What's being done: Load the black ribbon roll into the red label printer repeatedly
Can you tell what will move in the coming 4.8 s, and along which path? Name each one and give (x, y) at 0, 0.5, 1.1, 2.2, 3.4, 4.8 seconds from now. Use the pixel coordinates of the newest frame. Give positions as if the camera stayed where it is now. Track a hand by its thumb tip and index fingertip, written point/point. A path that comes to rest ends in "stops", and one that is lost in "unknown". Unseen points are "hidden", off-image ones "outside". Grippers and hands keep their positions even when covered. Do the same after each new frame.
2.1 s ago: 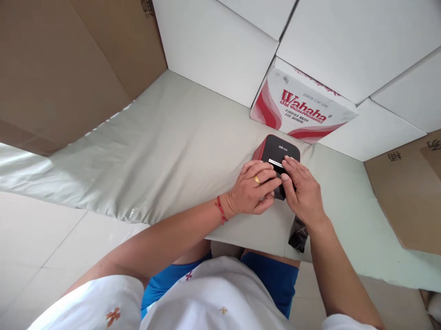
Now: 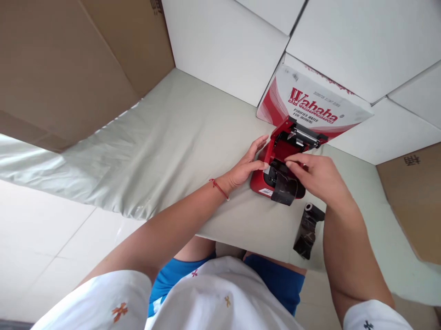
black ribbon roll: (284, 182) (289, 169) (287, 219) stops
black ribbon roll: (308, 229) (308, 229) (310, 227) (289, 173) (282, 174) (283, 175)
left hand: (267, 166)/(270, 137) (269, 163)/(273, 143) (268, 163)/(271, 144) (270, 163)/(271, 144) (279, 201)/(288, 205) (267, 171)/(263, 133)
right hand: (289, 163)/(283, 164) (291, 168)/(289, 161) (311, 197)/(309, 193) (289, 167)/(282, 166) (305, 133)/(296, 143) (324, 187)/(315, 182)

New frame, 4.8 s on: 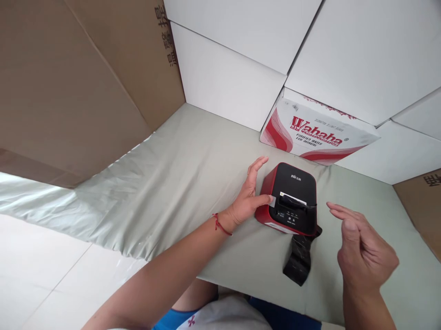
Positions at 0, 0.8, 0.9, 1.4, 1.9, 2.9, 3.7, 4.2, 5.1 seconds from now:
red and black label printer: (289, 199) (290, 192) (289, 192) (289, 188) (292, 194) (288, 190) (289, 193) (292, 196) (292, 198)
black ribbon roll: (300, 256) (300, 256) (300, 256) (300, 256) (300, 256) (293, 207) (294, 215) (300, 217) (300, 217)
black ribbon roll: (292, 204) (292, 204) (292, 204) (309, 203) (329, 250) (327, 257) stops
left hand: (274, 200)/(268, 160) (276, 197)/(272, 163) (276, 197)/(273, 164) (276, 196)/(275, 166) (274, 195)/(275, 168) (276, 194)/(278, 170) (276, 192)/(276, 163) (300, 153)/(304, 147) (273, 185)/(282, 194)
right hand: (339, 221)/(328, 215) (315, 186)/(308, 187) (298, 188)/(292, 187) (317, 199)/(313, 194) (332, 230)/(328, 226) (296, 192)/(291, 191) (308, 208)/(295, 204) (350, 248)/(339, 243) (324, 209)/(297, 202)

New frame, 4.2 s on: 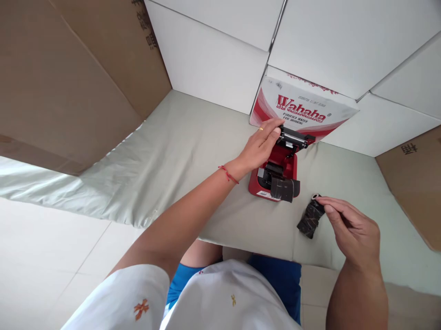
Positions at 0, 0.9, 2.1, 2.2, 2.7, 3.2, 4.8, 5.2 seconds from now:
black ribbon roll: (280, 182) (280, 182) (277, 187) (277, 187) (277, 181) (283, 180) (273, 215) (273, 215)
black ribbon roll: (311, 216) (311, 216) (311, 216) (311, 216) (311, 216) (311, 216) (306, 208) (284, 173)
left hand: (280, 127)/(287, 123) (258, 158)/(268, 167) (258, 173)/(254, 137) (257, 173)/(253, 137) (261, 174)/(260, 139) (262, 173)/(266, 144) stops
right hand: (325, 206)/(317, 204) (303, 176)/(281, 173) (289, 203)/(275, 198) (289, 202)/(275, 197) (298, 184)/(286, 180) (277, 170)/(273, 168) (311, 200)/(310, 189) (281, 162)/(274, 157)

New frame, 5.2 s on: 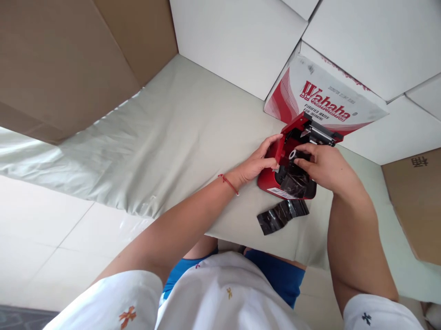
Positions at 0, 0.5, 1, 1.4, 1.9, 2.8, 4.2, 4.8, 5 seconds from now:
red and black label printer: (289, 160) (288, 161) (288, 160) (291, 159) (299, 159) (297, 163) (291, 165) (290, 163) (290, 161)
black ribbon roll: (296, 171) (292, 174) (290, 175) (290, 179) (294, 182) stops
left hand: (277, 167)/(284, 137) (278, 166)/(284, 137) (278, 167)/(284, 137) (282, 166)/(283, 137) (290, 196)/(294, 143) (290, 196)/(301, 148) (273, 167)/(274, 123) (279, 166)/(278, 124) (279, 165)/(279, 129)
right hand: (296, 159)/(287, 152) (289, 161)/(281, 155) (289, 163)/(278, 160) (301, 202)/(292, 192) (348, 164)/(335, 154) (328, 180)/(305, 174) (312, 201)/(294, 193) (311, 198)/(292, 193) (325, 181)/(303, 190)

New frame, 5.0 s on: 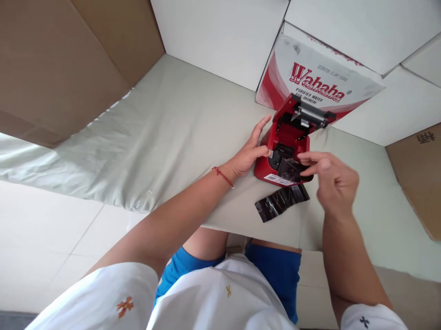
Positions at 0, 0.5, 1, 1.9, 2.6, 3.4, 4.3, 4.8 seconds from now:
black ribbon roll: (282, 202) (282, 202) (282, 202) hidden (293, 167) (293, 159) (293, 159) (288, 171)
black ribbon roll: (288, 165) (287, 148) (324, 202) (326, 210) stops
left hand: (273, 151)/(272, 116) (274, 149)/(276, 124) (274, 149)/(277, 124) (274, 149)/(276, 124) (273, 149)/(277, 124) (265, 132)/(268, 114) (266, 140)/(275, 141) (273, 154)/(274, 140)
right hand: (319, 159)/(300, 173) (287, 153)/(283, 149) (333, 189)/(333, 191) unknown

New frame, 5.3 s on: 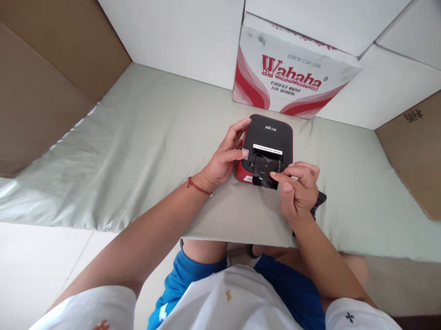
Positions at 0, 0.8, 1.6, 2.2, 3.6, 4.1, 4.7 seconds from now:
black ribbon roll: (266, 171) (270, 170) (270, 170) (268, 171) (270, 164) (271, 163) (284, 208)
left hand: (246, 155)/(250, 121) (249, 149)/(255, 121) (250, 149)/(256, 120) (249, 150)/(258, 110) (249, 154)/(255, 111) (251, 151)/(260, 117) (250, 151)/(260, 117)
right hand: (284, 184)/(265, 174) (285, 183)/(272, 174) (284, 185)/(271, 175) (281, 180)/(271, 176) (291, 151)/(280, 155) (271, 151)/(269, 151) (288, 186)/(289, 184)

